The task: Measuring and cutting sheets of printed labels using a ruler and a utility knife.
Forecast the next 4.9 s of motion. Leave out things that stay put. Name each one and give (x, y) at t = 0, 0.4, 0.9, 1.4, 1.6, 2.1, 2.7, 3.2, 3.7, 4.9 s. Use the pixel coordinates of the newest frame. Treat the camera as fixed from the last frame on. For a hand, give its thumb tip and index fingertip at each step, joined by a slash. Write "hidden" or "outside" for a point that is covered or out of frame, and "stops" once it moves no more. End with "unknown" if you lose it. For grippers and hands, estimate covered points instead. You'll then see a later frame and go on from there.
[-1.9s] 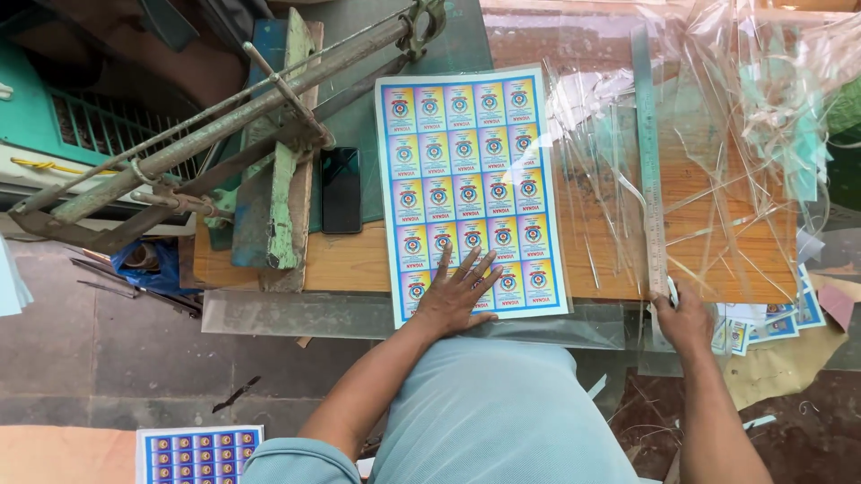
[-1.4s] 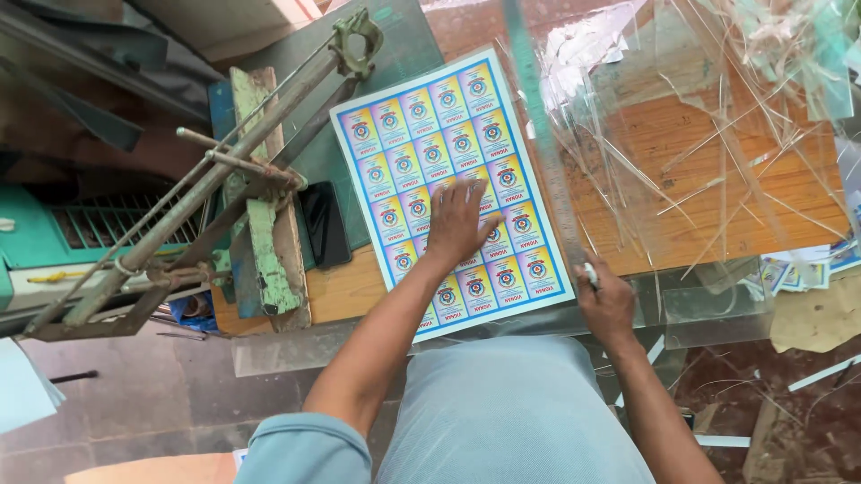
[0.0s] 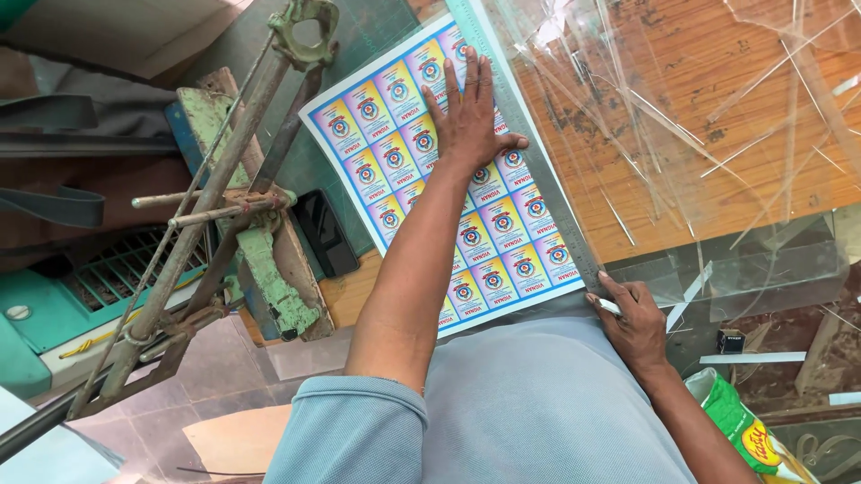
long steel ruler: (529, 141) (525, 142) (527, 145) (532, 152) (534, 154) (536, 153) (534, 153) (516, 153) (522, 165) (523, 160)
white utility knife: (608, 307) (604, 307) (607, 310) (611, 312) (612, 311) (612, 310) (610, 312) (585, 328) (592, 193) hidden
left hand: (530, 150)/(482, 60) (531, 150)/(484, 56) (532, 153)/(487, 58) (532, 154)/(484, 63) (531, 153)/(485, 61) (532, 151)/(485, 58) (530, 157)/(480, 59) (518, 168)/(478, 67) (520, 184)/(496, 75) (518, 180)/(505, 76)
right hand: (591, 300)/(603, 273) (585, 301)/(598, 273) (583, 304)/(598, 276) (589, 303)/(603, 277) (590, 303)/(604, 279) (590, 302)/(604, 277) (587, 304)/(602, 280) (563, 320)/(579, 297) (586, 206)/(587, 183) (511, 77)/(513, 79)

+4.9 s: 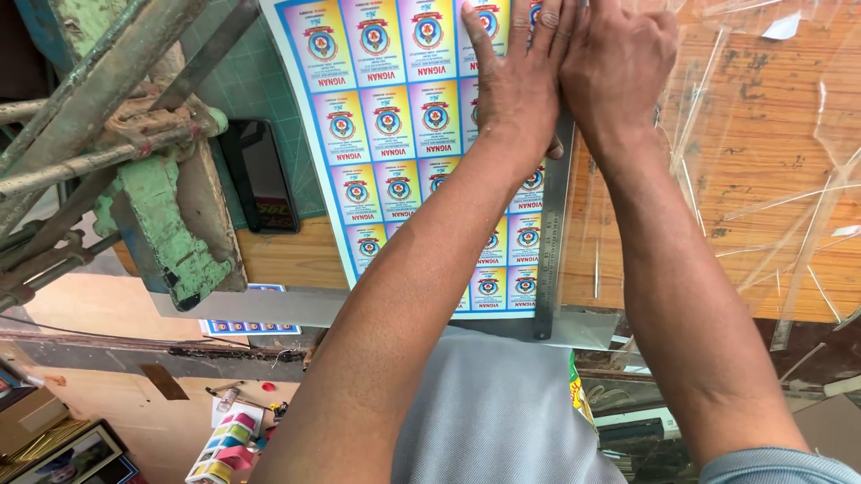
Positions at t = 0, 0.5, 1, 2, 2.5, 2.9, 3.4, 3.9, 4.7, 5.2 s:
laminated sheet of colourful labels: (430, 148) (430, 148) (430, 148) (430, 148) (430, 148) (453, 146) (448, 332) (324, 338) (166, 225) (574, 153)
long steel ruler: (561, 134) (590, 161) (640, 195) (642, 323) (646, 348) (627, 433) (582, 393) (599, 391) outside outside
white utility knife: hidden hidden hidden hidden hidden (599, 345) (685, 407) (682, 391) (556, 322) (703, 320)
left hand: (545, 157)/outside (542, 129)/outside (570, 136)/outside (580, 228)/(583, 118) (570, 223)/(563, 129) (418, 247)/(346, 227) (323, 392)/(304, 385) outside/(88, 481) outside (414, 154)/(390, 91)
right hand: (592, 8)/(591, 10) (565, 110)/(601, 59) (579, 231)/(595, 193) (583, 298)/(599, 266) (589, 358)/(599, 325) (579, 337)/(607, 328) (649, 382)/(657, 374) (659, 375)/(677, 373) (526, 317)/(537, 298) (665, 303)/(659, 279)

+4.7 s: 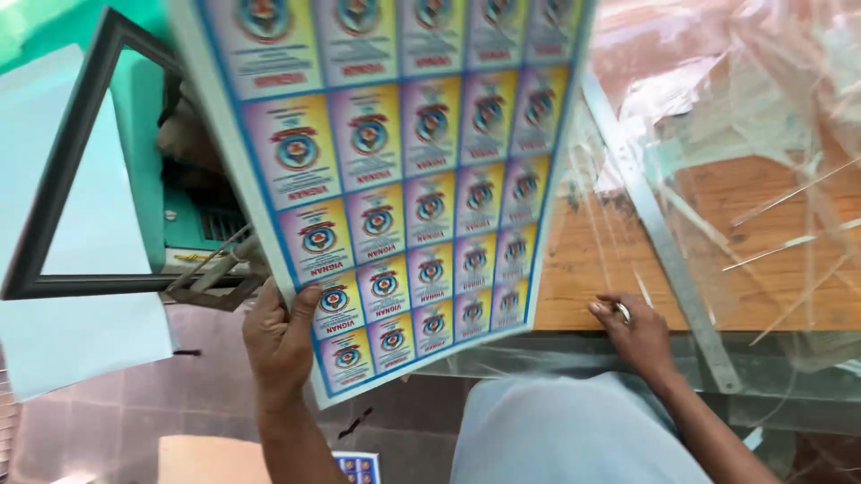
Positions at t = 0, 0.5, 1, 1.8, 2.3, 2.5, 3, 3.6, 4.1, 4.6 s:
laminated sheet of colourful labels: (417, 168) (611, 196) (661, 247) (625, 247) (590, 248) (591, 245) (576, 255) (568, 237) stops
long steel ruler: (655, 222) (655, 222) (655, 222) (655, 222) (655, 222) (727, 211) (776, 191) (809, 134) (820, 120) (828, 115)
white utility knife: (623, 312) (731, 280) (751, 335) (699, 342) (678, 351) (805, 345) (816, 325) (783, 313) (766, 315) (768, 320)
black smartphone: hidden hidden (446, 227) (446, 223) (435, 211) stops
left hand: (312, 289)/(313, 276) (522, 166)/(512, 140) (486, 259)/(439, 245) (466, 245)/(417, 223) (490, 244)/(458, 214) (574, 288)/(558, 235) (598, 316)/(577, 266) (639, 261)/(610, 224) (699, 224)/(671, 145) (708, 225)/(675, 145)
right hand: (598, 308)/(604, 297) (696, 267)/(689, 260) (708, 320)/(708, 320) (665, 333)/(669, 344) (649, 348)/(650, 358) (758, 333)/(782, 331) (781, 323)/(807, 332) (765, 297)/(771, 300) (744, 312)/(758, 288) (741, 312)/(759, 294)

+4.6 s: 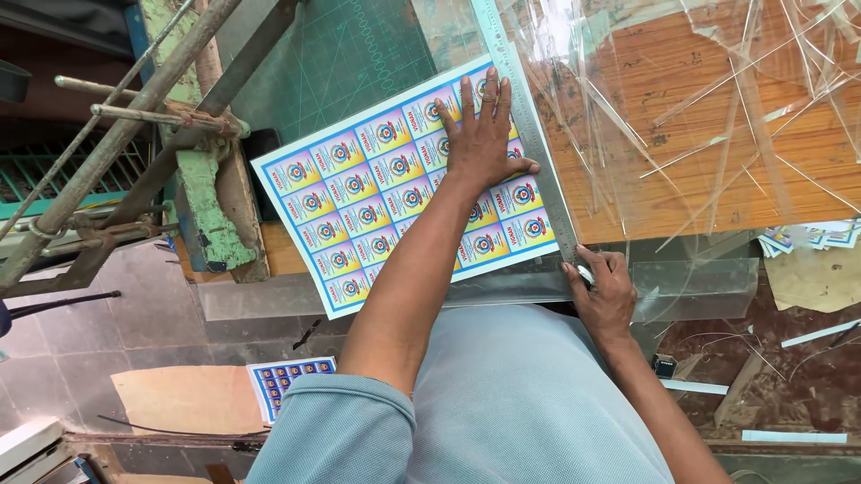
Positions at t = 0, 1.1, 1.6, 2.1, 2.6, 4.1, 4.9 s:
long steel ruler: (530, 134) (531, 134) (521, 137) (523, 127) (534, 117) (526, 125) (501, 100)
white utility knife: (585, 274) (587, 274) (593, 267) (593, 274) (594, 270) (609, 235) (517, 75)
right hand: (564, 268)/(580, 248) (561, 267)/(581, 253) (563, 262)/(583, 247) (564, 266)/(584, 249) (567, 265)/(587, 248) (586, 245)/(594, 230) (517, 87)/(518, 53)

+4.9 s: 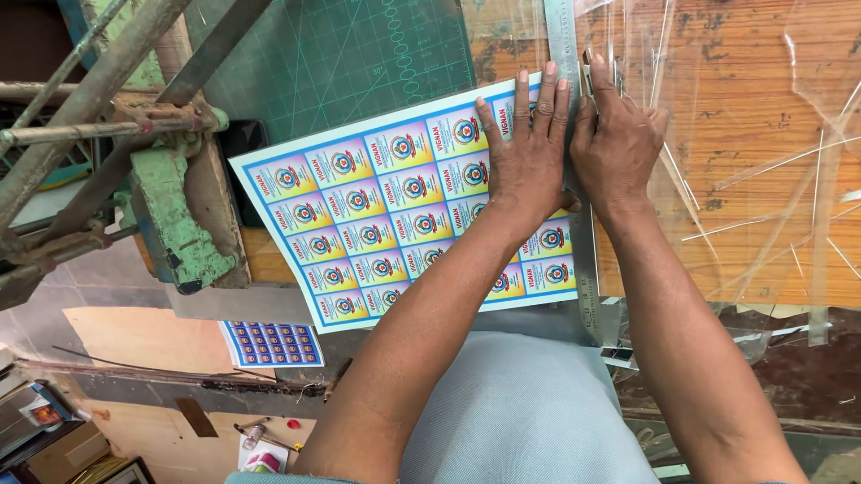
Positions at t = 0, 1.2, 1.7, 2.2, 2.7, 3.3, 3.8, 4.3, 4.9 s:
laminated sheet of colourful labels: (420, 208) (420, 208) (420, 208) (420, 208) (420, 208) (420, 208) (420, 208) (446, 248) (432, 279)
long steel ruler: (573, 148) (572, 149) (579, 145) (589, 157) (591, 158) (588, 151) (592, 172) (614, 169) (573, 173)
white utility knife: (588, 83) hidden hidden hidden hidden (650, 314) (670, 306) (639, 311) (647, 300)
left hand: (576, 212)/(560, 82) (575, 207)/(559, 75) (576, 190)/(565, 67) (587, 196)/(568, 58) (590, 187)/(566, 51) (583, 192)/(560, 58) (540, 288)/(522, 226) (548, 290)/(534, 231) (313, 349)/(261, 355)
right hand: (586, 99)/(596, 55) (580, 103)/(590, 58) (590, 174)/(603, 128) (609, 259)/(620, 220) (625, 316)/(632, 278) (644, 324)/(658, 300) (652, 294)/(666, 292) (611, 305)/(644, 290) (624, 303)/(630, 298)

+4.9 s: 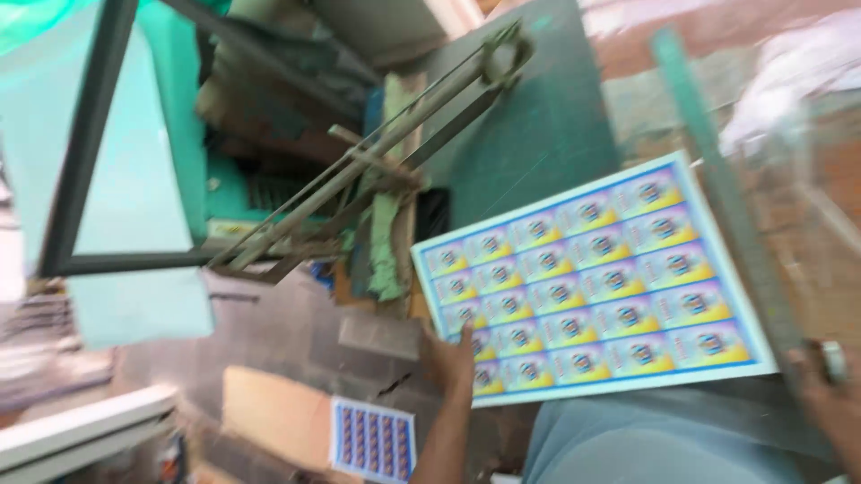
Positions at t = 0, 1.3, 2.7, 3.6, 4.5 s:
laminated sheet of colourful labels: (585, 286) (646, 172) (626, 122) stops
long steel ruler: (733, 222) (832, 108) (730, 110) (719, 104) (709, 97)
white utility knife: (833, 360) outside (791, 277) (807, 281) (827, 286)
left hand: (471, 323)/(427, 320) (593, 35)/(606, 17) (701, 55)/(679, 5) (707, 73)/(674, 11) (695, 77)/(654, 9)
right hand: (800, 359)/(808, 359) outside (767, 273)/(799, 237) (775, 272)/(800, 243) (792, 278)/(814, 243)

